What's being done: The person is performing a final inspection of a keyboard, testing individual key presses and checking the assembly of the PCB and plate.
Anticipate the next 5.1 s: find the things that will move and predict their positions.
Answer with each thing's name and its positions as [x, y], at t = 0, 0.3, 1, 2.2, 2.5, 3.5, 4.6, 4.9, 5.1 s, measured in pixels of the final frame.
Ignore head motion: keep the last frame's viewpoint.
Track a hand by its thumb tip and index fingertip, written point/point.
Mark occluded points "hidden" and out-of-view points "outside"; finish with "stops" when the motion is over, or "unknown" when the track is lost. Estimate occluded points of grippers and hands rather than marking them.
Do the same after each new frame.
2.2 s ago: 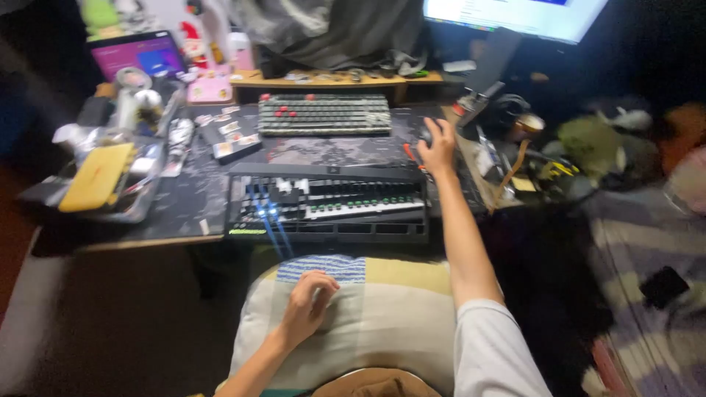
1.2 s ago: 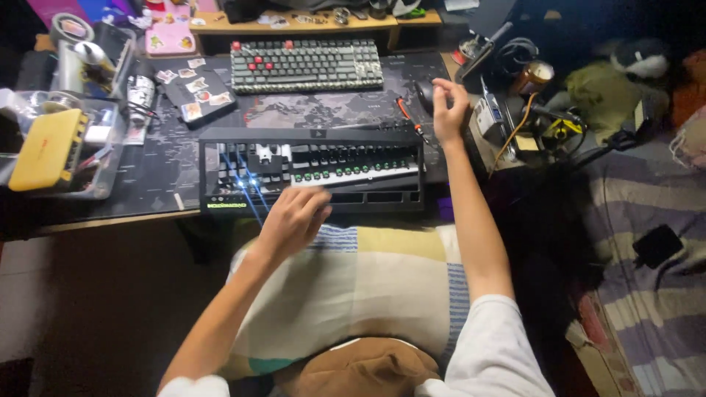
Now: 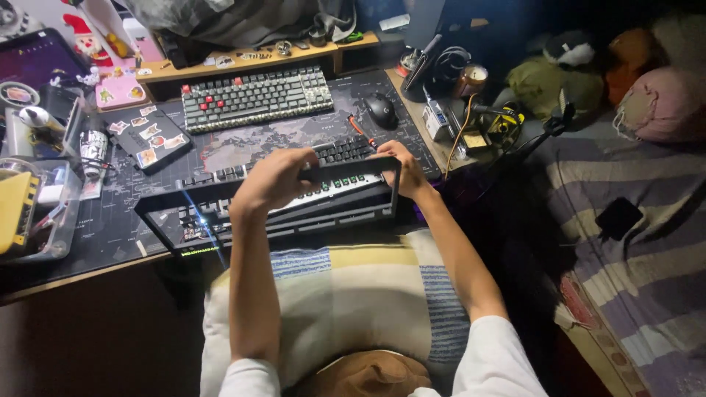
black plastic keyboard top frame: [271, 205] [279, 220] [284, 253] [283, 255] [283, 258] [285, 258] [278, 265] stops
left hand: [312, 188]/[315, 169] [316, 212]/[334, 195] [330, 268]/[341, 248] [336, 277]/[338, 249] [337, 280]/[337, 251] [335, 281]/[333, 258] [343, 299]/[330, 271] stops
right hand: [380, 160]/[369, 162] [382, 161]/[368, 163] [365, 162]/[354, 165] [373, 153]/[370, 165] [377, 153]/[372, 165] [385, 152]/[378, 164] [373, 155]/[364, 157] [371, 157]/[358, 149] [370, 147]/[357, 137]

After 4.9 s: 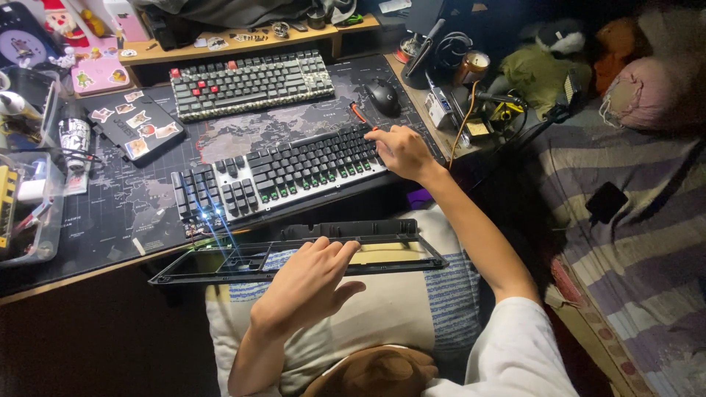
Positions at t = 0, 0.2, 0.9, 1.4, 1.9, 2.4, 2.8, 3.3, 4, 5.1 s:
right hand: [379, 144]/[366, 136] [380, 133]/[367, 124] [366, 147]/[347, 126] [356, 146]/[341, 125] [354, 151]/[335, 129] [338, 155]/[317, 132] [331, 157]/[309, 136] [334, 157]/[312, 137] [335, 157]/[318, 135] [317, 164]/[293, 147]

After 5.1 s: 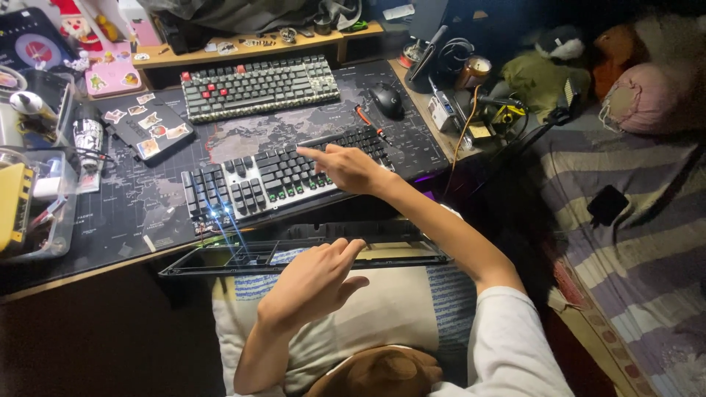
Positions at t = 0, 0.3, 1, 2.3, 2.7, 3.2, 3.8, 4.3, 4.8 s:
left hand: [361, 284]/[361, 245] [361, 284]/[361, 246] [368, 282]/[357, 256] [366, 288]/[364, 248] [374, 289]/[364, 256] [369, 288]/[365, 250] [367, 284]/[359, 256] stops
right hand: [324, 165]/[300, 148] [323, 164]/[300, 147] [323, 172]/[290, 159] [300, 176]/[256, 173] [298, 171]/[253, 164] [306, 169]/[263, 160] [319, 165]/[274, 153] [330, 157]/[293, 141] [341, 155]/[310, 139]

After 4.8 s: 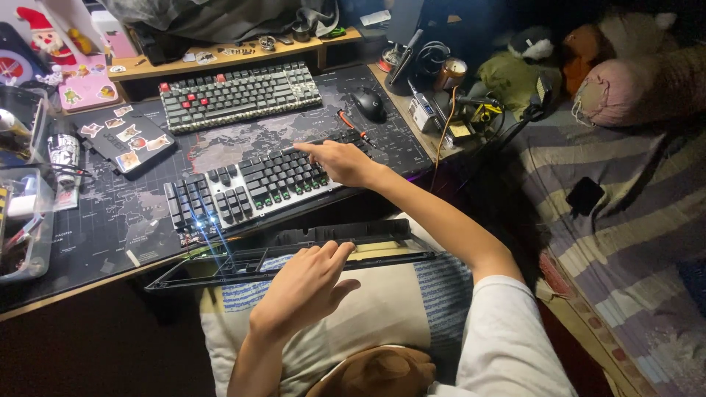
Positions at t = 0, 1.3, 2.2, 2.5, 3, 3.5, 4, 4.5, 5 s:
right hand: [327, 158]/[295, 145] [351, 148]/[332, 131] [349, 154]/[327, 138] [347, 153]/[321, 138] [331, 159]/[301, 146] [319, 163]/[289, 147] [315, 165]/[284, 146] [302, 168]/[274, 151] [296, 169]/[262, 158]

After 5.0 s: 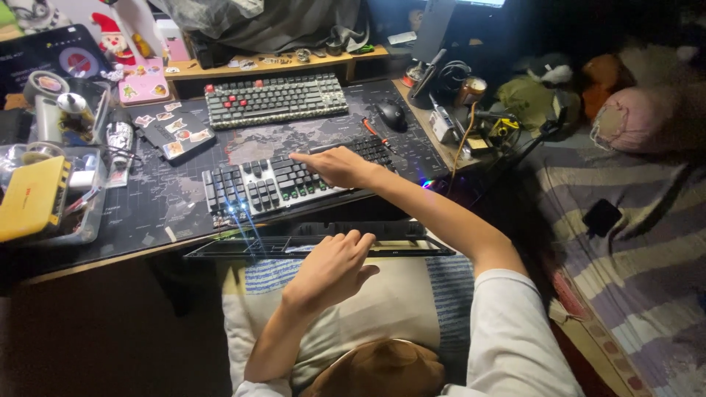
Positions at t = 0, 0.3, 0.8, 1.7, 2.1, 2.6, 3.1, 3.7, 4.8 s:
right hand: [320, 166]/[290, 153] [319, 170]/[284, 156] [300, 171]/[274, 163] [306, 156]/[275, 144] [308, 155]/[271, 144] [315, 158]/[269, 145] [311, 153]/[275, 143] [326, 153]/[294, 133] [355, 142]/[334, 124]

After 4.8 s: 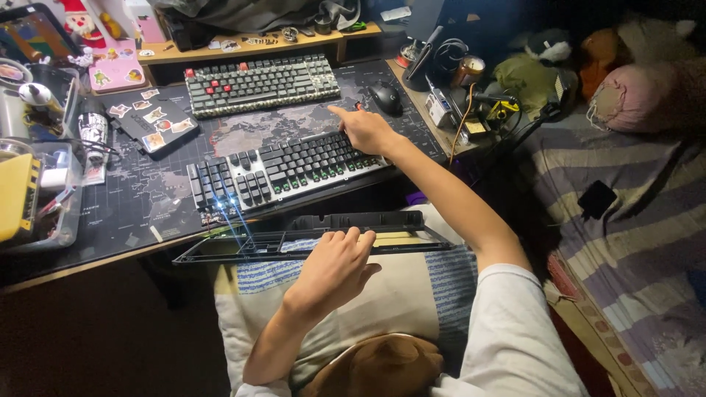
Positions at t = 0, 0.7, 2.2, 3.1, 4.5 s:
right hand: [351, 127]/[328, 109] [369, 120]/[348, 102] [381, 117]/[380, 94] [379, 103]/[373, 86] [369, 127]/[352, 132]

